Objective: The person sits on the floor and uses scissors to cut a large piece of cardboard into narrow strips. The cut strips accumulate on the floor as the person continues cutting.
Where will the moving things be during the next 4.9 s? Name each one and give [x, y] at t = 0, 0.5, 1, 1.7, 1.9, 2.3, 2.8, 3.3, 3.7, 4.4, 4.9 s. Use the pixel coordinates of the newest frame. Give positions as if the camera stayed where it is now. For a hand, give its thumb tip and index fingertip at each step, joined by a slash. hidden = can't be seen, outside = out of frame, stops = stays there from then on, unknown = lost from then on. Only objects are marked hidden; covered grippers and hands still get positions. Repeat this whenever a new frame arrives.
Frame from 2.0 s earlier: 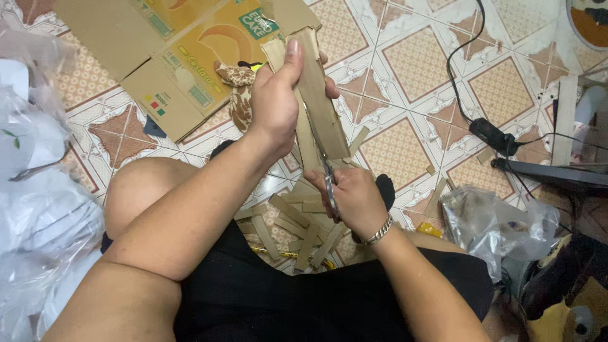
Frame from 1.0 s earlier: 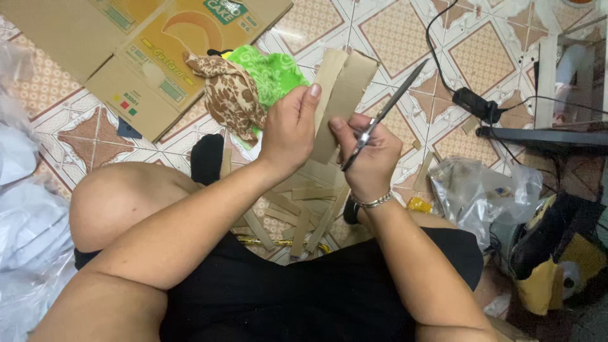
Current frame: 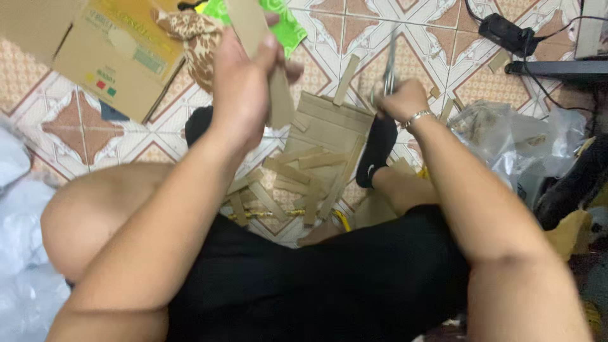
metal scissors: [389, 71] [383, 93] [373, 74] [373, 74] [373, 74] [373, 74] [373, 74] [373, 74] [373, 74] [369, 82] [380, 70]
bundle of long cardboard strips: [264, 59] [301, 118] [291, 109] [303, 151] [304, 154] [291, 107] [288, 86] [291, 91] [296, 75] stops
small rectangular cardboard piece: hidden hidden hidden [382, 160] [382, 160] [377, 159] [402, 124] [379, 102] [352, 97] [331, 70] [350, 90]
blue-tipped cardboard strip: [347, 80] [347, 80] [357, 66] [417, 103] [425, 99] [431, 92] [439, 82] [430, 50] [404, 41] [380, 15] [380, 15]
left hand: [272, 35]/[276, 22] [286, 129]/[295, 115] [276, 116]/[281, 107] [292, 158]/[298, 150] [289, 157]/[295, 150] [279, 119]/[279, 105] [292, 104]/[279, 85] [292, 106]/[282, 90] [334, 108]/[321, 90] [327, 83]/[325, 77] [339, 96]/[341, 90]
right hand: [374, 97]/[384, 105] [376, 106]/[381, 106] [341, 95]/[352, 78] [397, 126]/[406, 122] [402, 125]/[410, 119] [373, 168]/[381, 160] [411, 119]/[410, 121] [389, 98]/[390, 102] [359, 92]/[359, 92] [364, 96]/[373, 92] [358, 84]/[362, 90]

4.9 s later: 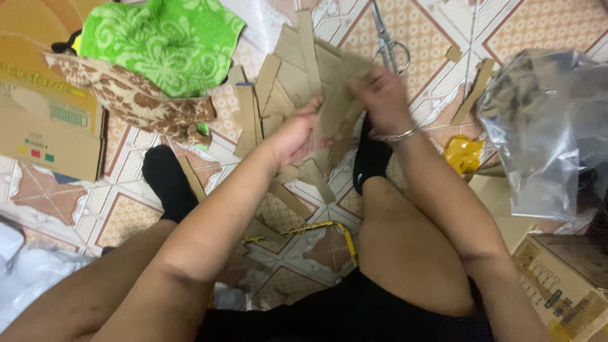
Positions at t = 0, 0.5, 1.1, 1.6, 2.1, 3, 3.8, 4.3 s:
bundle of long cardboard strips: [246, 106] [247, 90] [284, 108] [282, 133] [237, 99] outside outside outside
creased square cardboard sheet: [309, 90] [309, 90] [309, 90] [302, 100] [311, 104] [312, 122] stops
small rectangular cardboard piece: [342, 97] [452, 48] stops
left hand: [323, 116]/[328, 98] [275, 100]/[232, 92] [293, 126]/[279, 97] [286, 137]/[292, 113] [246, 114]/[232, 92] [42, 312]/[8, 295] [8, 326]/outside outside
right hand: [358, 79]/[366, 85] [383, 59]/[397, 40] [324, 75]/[337, 54] [311, 82]/[315, 58] [346, 99]/[370, 65] [363, 123]/[358, 115] [338, 191]/[346, 182] [304, 202]/[298, 191]

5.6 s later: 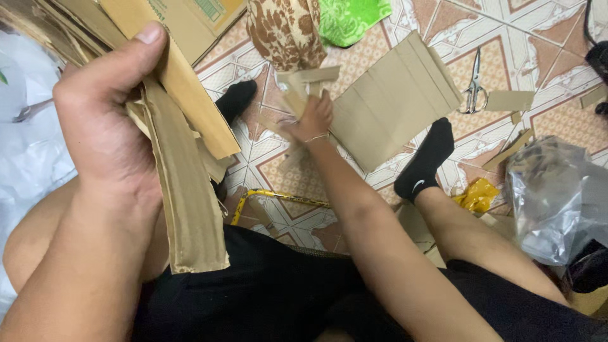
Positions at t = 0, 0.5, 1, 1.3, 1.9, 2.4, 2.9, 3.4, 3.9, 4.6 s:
bundle of long cardboard strips: [157, 109] [163, 93] [212, 107] [228, 105] [250, 98] [247, 93] [244, 90] [257, 86] [245, 97] [478, 260]
blue-tipped cardboard strip: [295, 100] [284, 141] [315, 142] [340, 142] [320, 122] [317, 127] [317, 127] [300, 144] [350, 256] hidden
bunch of short cardboard strips: [298, 103] [285, 135] [327, 147] [336, 134] [298, 151] [309, 154] [329, 116] [279, 155] [292, 120] [528, 237]
left hand: [143, 33]/[153, 4] [157, 32]/outside [204, 47]/[208, 30] [232, 50]/[228, 33] [265, 53]/[251, 26] [267, 58]/[253, 15] [279, 55]/[264, 8] [292, 55]/[279, 16] [286, 58]/[264, 6] [501, 287]/[526, 188]
right hand: [290, 124]/[311, 91] [290, 154]/[294, 133] [314, 154]/[337, 142] [318, 150]/[340, 137] [303, 171]/[308, 143] [309, 167]/[318, 147] [324, 134]/[345, 120] [292, 169]/[286, 141] [295, 146]/[307, 127] [449, 245]/[481, 203]

